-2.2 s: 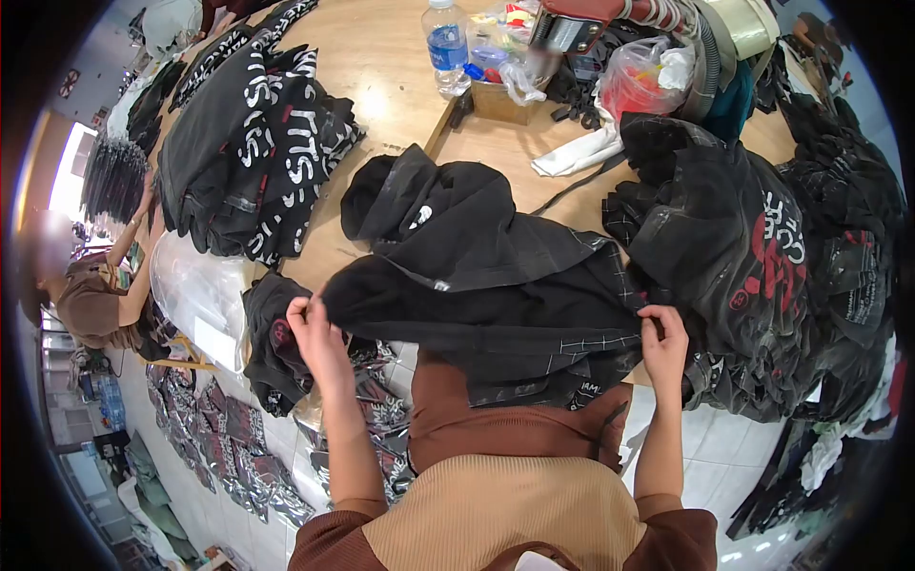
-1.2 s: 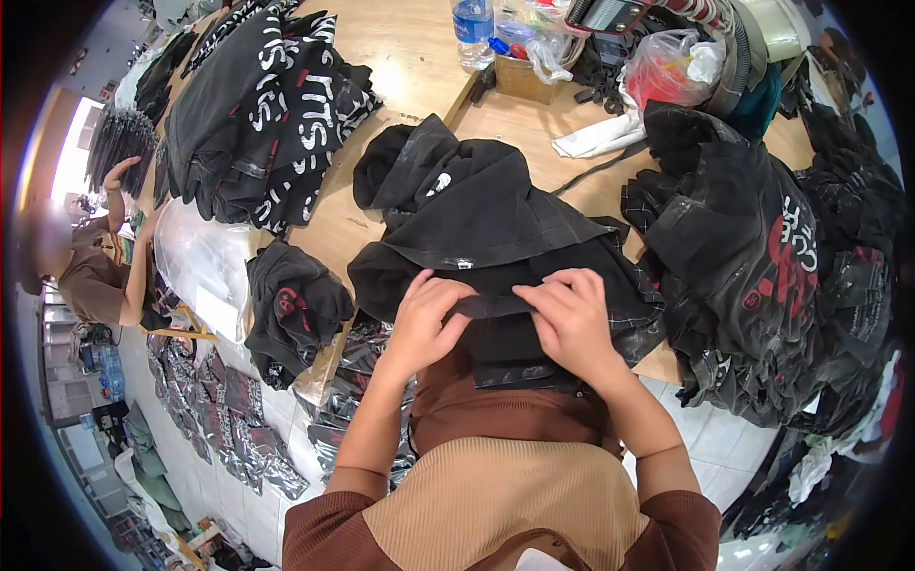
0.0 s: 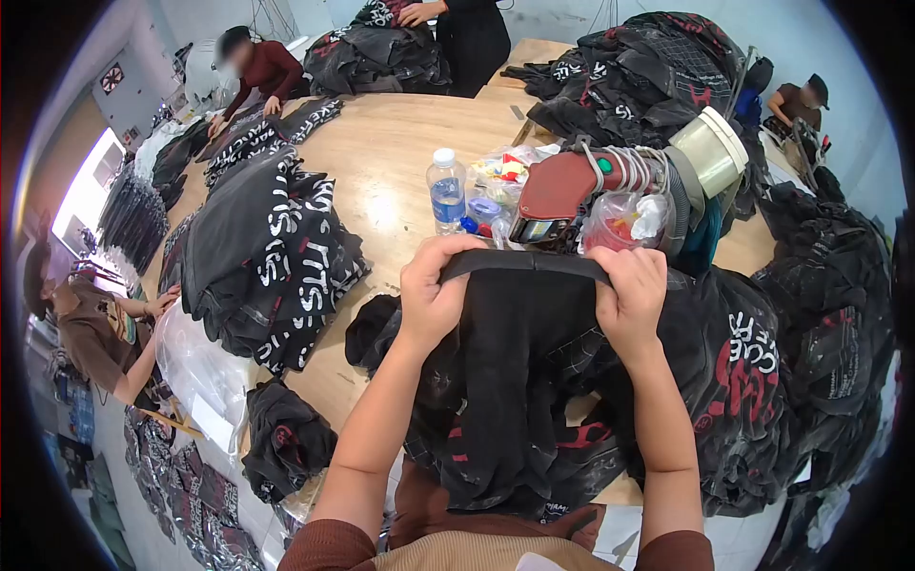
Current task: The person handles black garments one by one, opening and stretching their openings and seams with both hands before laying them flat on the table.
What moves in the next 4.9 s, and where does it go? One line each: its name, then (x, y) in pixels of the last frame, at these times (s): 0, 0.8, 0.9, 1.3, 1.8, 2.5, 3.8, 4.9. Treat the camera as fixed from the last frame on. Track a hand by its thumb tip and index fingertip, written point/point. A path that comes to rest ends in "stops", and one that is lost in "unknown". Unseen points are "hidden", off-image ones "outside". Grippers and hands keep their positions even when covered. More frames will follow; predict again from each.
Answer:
black garment with small white logo: (508, 350) (505, 357) (505, 356) (507, 340) (502, 386) (452, 413) hidden hidden
black garment with grid pattern and red and white print: (579, 457) (579, 457) (579, 457) (579, 457) (579, 457) (579, 457) (474, 470) (488, 364)
left hand: (467, 256)/(473, 243) (460, 273)/(472, 265) (452, 260)/(477, 260) (445, 222)/(497, 231) (483, 378)/(499, 370) (461, 480)/(417, 422) (370, 438)/(366, 416) (491, 434)/(496, 420)
right hand: (599, 271)/(594, 254) (590, 263)/(583, 251) (590, 257)/(573, 253) (594, 240)/(550, 238) (643, 351)/(611, 351) (508, 395)/(493, 373) (665, 372)/(675, 331) (558, 439)/(568, 425)

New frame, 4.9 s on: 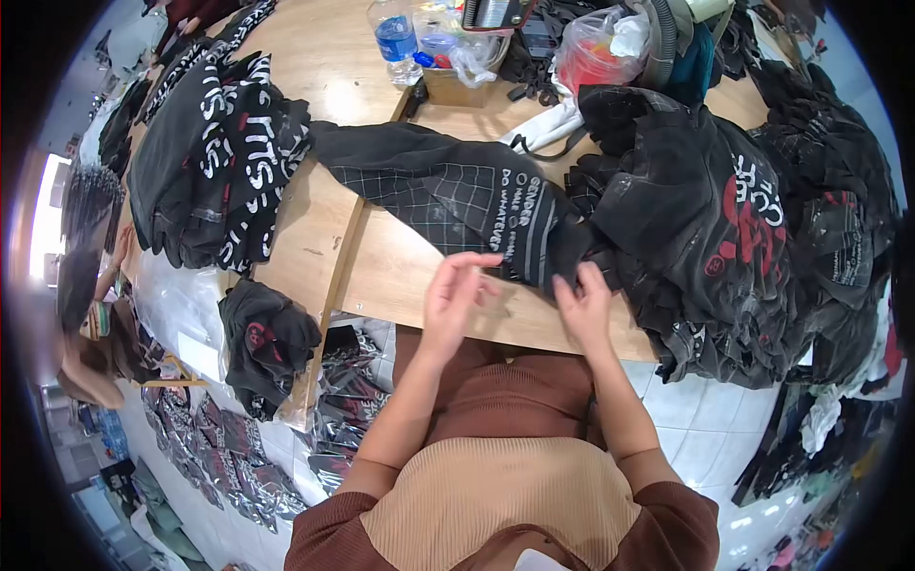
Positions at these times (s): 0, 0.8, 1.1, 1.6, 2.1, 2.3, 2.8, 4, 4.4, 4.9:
black garment with grid pattern and red and white print: (465, 200) (445, 228) (450, 233) (445, 228) (446, 220) (446, 220) (449, 223) (511, 173) (525, 181) (516, 195)
left hand: (478, 276)/(482, 260) (363, 260)/(386, 238) (366, 273)/(356, 258) (429, 307)/(391, 276) (431, 303)/(385, 253) (448, 301)/(404, 245) (447, 287)/(404, 241) (422, 42)/(385, 20) (446, 69)/(436, 41) (385, 67)/(445, 62)
right hand: (557, 281)/(566, 265) (539, 300)/(545, 289) (544, 360)/(539, 355) (478, 320)/(476, 267) (479, 306)/(473, 274) (474, 292)/(466, 276) (508, 312)/(508, 314) (556, 40)/(554, 27) (589, 64)/(584, 45) (598, 59)/(560, 55)

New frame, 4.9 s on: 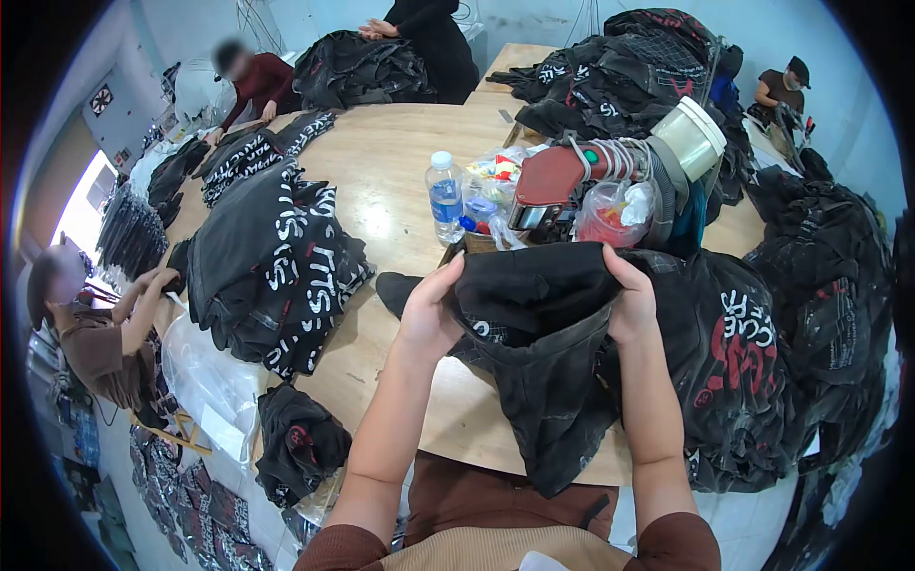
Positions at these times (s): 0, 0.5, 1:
black garment with grid pattern and red and white print: (536, 350) (525, 338) (551, 335)
left hand: (450, 257)/(494, 259) (440, 239)/(478, 227) (475, 251)/(524, 232)
right hand: (606, 249)/(578, 247) (592, 228)/(553, 223) (629, 240)/(590, 231)

